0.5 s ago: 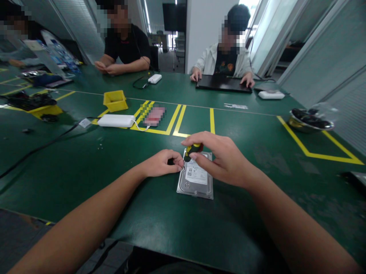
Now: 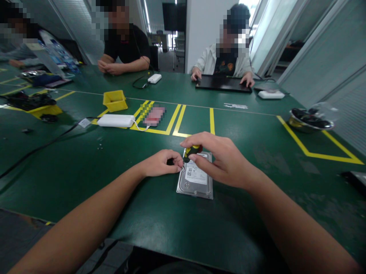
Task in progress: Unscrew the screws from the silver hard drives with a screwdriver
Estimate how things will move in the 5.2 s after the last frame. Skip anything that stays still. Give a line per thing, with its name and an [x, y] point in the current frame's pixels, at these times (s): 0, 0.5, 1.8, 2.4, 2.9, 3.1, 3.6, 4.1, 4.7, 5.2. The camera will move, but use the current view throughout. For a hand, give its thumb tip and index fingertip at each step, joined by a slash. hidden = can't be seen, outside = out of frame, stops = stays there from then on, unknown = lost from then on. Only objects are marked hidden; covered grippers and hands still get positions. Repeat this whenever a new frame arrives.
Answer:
black and yellow screwdriver: [191, 152] [190, 154] [197, 146] [195, 148] [194, 148] [195, 148] [195, 148] [195, 148] [216, 137] [214, 139]
left hand: [181, 170]/[182, 168] [182, 168]/[181, 167] [183, 168]/[182, 167] [182, 168]/[182, 168] [182, 169]/[182, 169] [183, 169]/[182, 169] [183, 169]/[182, 169] [184, 169]/[183, 169] [166, 159]/[164, 161] [89, 154]/[86, 155]
right hand: [194, 158]/[184, 149] [193, 160]/[183, 152] [201, 146]/[195, 139] [198, 150]/[193, 141] [197, 150]/[192, 141] [197, 150]/[192, 141] [197, 149]/[192, 140] [199, 149]/[194, 142] [222, 138]/[216, 127] [217, 142]/[211, 131]

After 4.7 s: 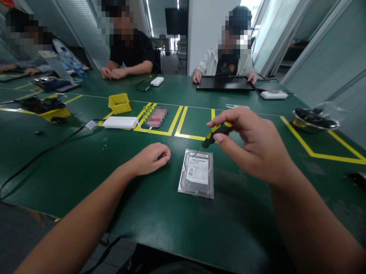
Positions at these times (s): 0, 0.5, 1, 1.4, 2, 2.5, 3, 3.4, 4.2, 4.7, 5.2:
black and yellow screwdriver: [213, 135] [211, 138] [212, 138] [212, 137] [221, 132] [220, 132] [221, 132] [222, 132] [222, 133] [220, 133] [204, 144]
left hand: [167, 158]/[166, 160] [95, 154]/[93, 155] [110, 146]/[105, 146] [134, 142]/[130, 143] [183, 152]/[181, 153] [184, 164]/[185, 165] [185, 166]/[187, 168] [186, 167]/[188, 169] [186, 167]/[186, 169] stops
right hand: [219, 136]/[214, 127] [215, 141]/[208, 131] [215, 141]/[209, 131] [216, 140]/[210, 130] [227, 134]/[223, 122] [226, 134]/[220, 122] [228, 134]/[221, 123] [229, 135]/[222, 123] [229, 135]/[221, 123] [227, 136]/[219, 123] [207, 147]/[201, 138]

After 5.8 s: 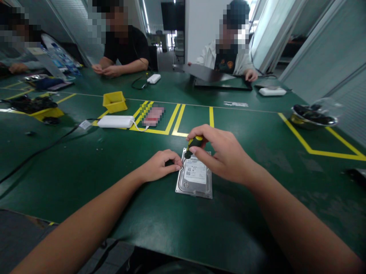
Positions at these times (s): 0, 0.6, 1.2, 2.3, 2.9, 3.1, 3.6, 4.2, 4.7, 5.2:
black and yellow screwdriver: [193, 147] [189, 151] [183, 150] [177, 148] [177, 150] [177, 149] [184, 155] [179, 147] [176, 149] [176, 148]
right hand: [194, 149]/[189, 141] [196, 152]/[186, 148] [186, 148]/[177, 141] [177, 145]/[174, 143] [176, 145]/[174, 143] [182, 143]/[171, 140] [178, 144]/[171, 145] [179, 147]/[167, 137] [183, 142]/[170, 140] [180, 141]/[176, 140]

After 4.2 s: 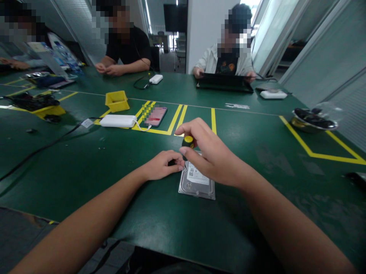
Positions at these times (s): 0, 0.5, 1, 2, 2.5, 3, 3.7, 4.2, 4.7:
right hand: [187, 147]/[176, 137] [191, 142]/[179, 141] [189, 141]/[185, 140] [184, 145]/[189, 141] [185, 144]/[187, 140] [188, 143]/[184, 141] [192, 139]/[183, 135] [194, 142]/[180, 135] [189, 143]/[179, 136]

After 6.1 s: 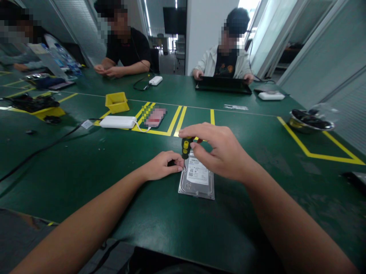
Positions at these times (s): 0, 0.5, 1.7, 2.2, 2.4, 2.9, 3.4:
black and yellow screwdriver: [186, 148] [187, 148] [186, 151] [236, 144] [244, 153] [242, 158] [245, 157]
right hand: [193, 144]/[180, 138] [198, 141]/[180, 140] [186, 149]/[176, 137] [235, 148]/[237, 139] [241, 157]/[247, 156] [241, 163]/[245, 161] [251, 163]/[255, 171]

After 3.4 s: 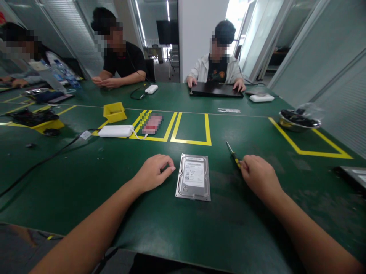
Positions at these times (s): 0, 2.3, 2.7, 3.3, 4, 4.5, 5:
left hand: [174, 168]/[171, 169] [88, 153]/[87, 149] [97, 160]/[102, 151] [104, 158]/[103, 157] [141, 148]/[139, 155] [196, 168]/[195, 171] [212, 173]/[210, 176]
right hand: [241, 164]/[245, 171] [225, 182]/[228, 188] [224, 182]/[227, 188] [224, 182]/[228, 188] [224, 183]/[228, 190] stops

